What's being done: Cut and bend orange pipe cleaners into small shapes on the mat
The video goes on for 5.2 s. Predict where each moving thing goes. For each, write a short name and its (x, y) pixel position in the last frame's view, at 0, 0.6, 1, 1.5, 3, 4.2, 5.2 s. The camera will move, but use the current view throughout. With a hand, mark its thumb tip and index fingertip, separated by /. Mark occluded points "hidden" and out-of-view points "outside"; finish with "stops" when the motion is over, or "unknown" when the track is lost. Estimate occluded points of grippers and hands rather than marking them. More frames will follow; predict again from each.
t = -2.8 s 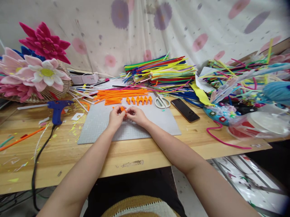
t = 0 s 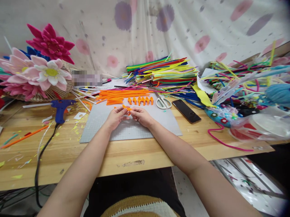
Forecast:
right hand: (130, 112)/(128, 114) (127, 116)/(127, 117) (126, 115)/(127, 117) (126, 114)/(125, 116) (124, 115)/(123, 118) (126, 113)/(127, 115) (128, 111)/(127, 114)

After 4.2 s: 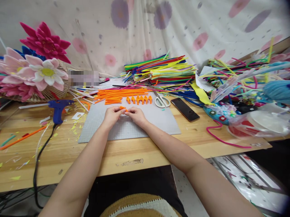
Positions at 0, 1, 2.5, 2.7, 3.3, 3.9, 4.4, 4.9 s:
left hand: (126, 110)/(126, 110) (125, 110)/(127, 109) (127, 107)/(126, 110) (124, 104)/(126, 108) (122, 104)/(123, 106) (123, 105)/(122, 108) stops

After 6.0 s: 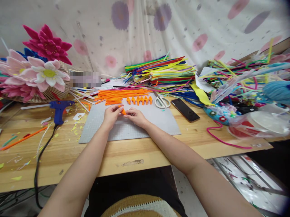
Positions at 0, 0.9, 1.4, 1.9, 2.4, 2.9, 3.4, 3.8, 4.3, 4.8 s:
bent orange pipe cleaner shape: (124, 112) (125, 111) (124, 109) (124, 112) (147, 107) (152, 107) stops
left hand: (124, 106)/(124, 106) (125, 107)/(124, 106) (128, 111)/(127, 111) (124, 107)/(122, 109) (122, 106)/(122, 107) (121, 108)/(122, 108) (118, 107)/(119, 106) (113, 106)/(115, 105) (119, 112)/(121, 110) (121, 111)/(121, 112)
right hand: (124, 116)/(122, 115) (124, 117)/(123, 116) (124, 117)/(123, 118) (123, 117)/(124, 118) (147, 109)/(150, 112) (152, 109)/(155, 112) (160, 106)/(164, 106) (162, 105)/(163, 105) (164, 100)/(163, 100) (144, 100)/(144, 100)

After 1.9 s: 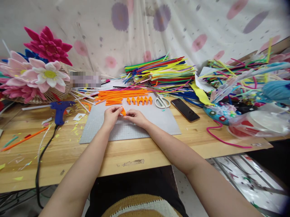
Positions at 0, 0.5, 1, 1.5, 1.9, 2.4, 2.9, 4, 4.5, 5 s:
bent orange pipe cleaner shape: (124, 112) (147, 107) (152, 107) stops
short orange pipe cleaner: hidden hidden hidden hidden hidden hidden hidden (112, 104) (120, 109) (119, 108)
left hand: (124, 107)/(123, 109) (122, 107)/(122, 107) (122, 108)/(123, 108) (118, 107)/(120, 106) (114, 106)/(116, 105) (120, 112)/(121, 110) (121, 111)/(121, 112) (110, 102)/(111, 102) (120, 110)/(120, 110) (118, 107)/(117, 105)
right hand: (123, 118)/(124, 119) (148, 109)/(150, 112) (152, 109)/(155, 112) (160, 106)/(163, 106) (162, 105)/(163, 106) (164, 100)/(163, 100) (144, 100)/(144, 100) (123, 111)/(124, 109) stops

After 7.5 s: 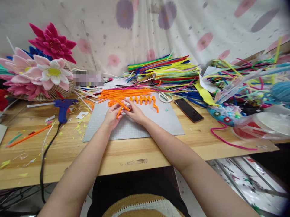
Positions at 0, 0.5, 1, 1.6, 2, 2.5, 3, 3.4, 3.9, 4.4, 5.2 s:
short orange pipe cleaner: (124, 106) (129, 108) (130, 106) (129, 109) (130, 108) (130, 115) (129, 117) (130, 116) (131, 107) (129, 114) (127, 115)
short orange pipe cleaner: (120, 112) (124, 110) (124, 110) (127, 111) (129, 110) (130, 110) (129, 110) (126, 106) (130, 109) stops
left hand: (124, 108)/(124, 103) (125, 110)/(126, 108) (125, 111)/(125, 108) (127, 111)/(128, 112) (129, 111)/(129, 112) (130, 109)/(133, 111) (130, 108)/(130, 110) (128, 107)/(128, 110) (131, 112)/(133, 113) (133, 110)/(132, 112) (131, 109)/(133, 111)
right hand: (124, 111)/(122, 103) (133, 111)/(133, 112) (132, 105)/(131, 104) (132, 102)/(136, 105) (132, 100)/(137, 103) (128, 105)/(131, 107) (128, 108)/(132, 109) (129, 107)/(132, 108) (134, 99)/(138, 102) (132, 100)/(135, 102) (129, 101)/(133, 104)

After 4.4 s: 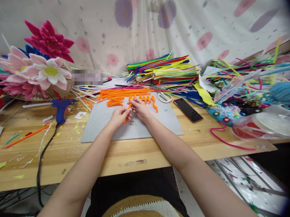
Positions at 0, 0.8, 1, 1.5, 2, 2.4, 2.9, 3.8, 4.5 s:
short orange pipe cleaner: (127, 115) (126, 115) (126, 115) (121, 116) (122, 115) (122, 115) (122, 115) (123, 117) (125, 105)
short orange pipe cleaner: (129, 110) (128, 110) (127, 108) (123, 110) (124, 108) (125, 108) (126, 108) (124, 106) (124, 102)
left hand: (132, 110)/(131, 113) (130, 109)/(132, 111) (129, 108)/(130, 109) (124, 109)/(125, 109) stops
right hand: (130, 101)/(134, 102) (128, 102)/(132, 104) (127, 101)/(130, 104) (125, 105)/(129, 103) (129, 104)/(131, 105) (125, 108)/(128, 109) (125, 108)/(127, 109) stops

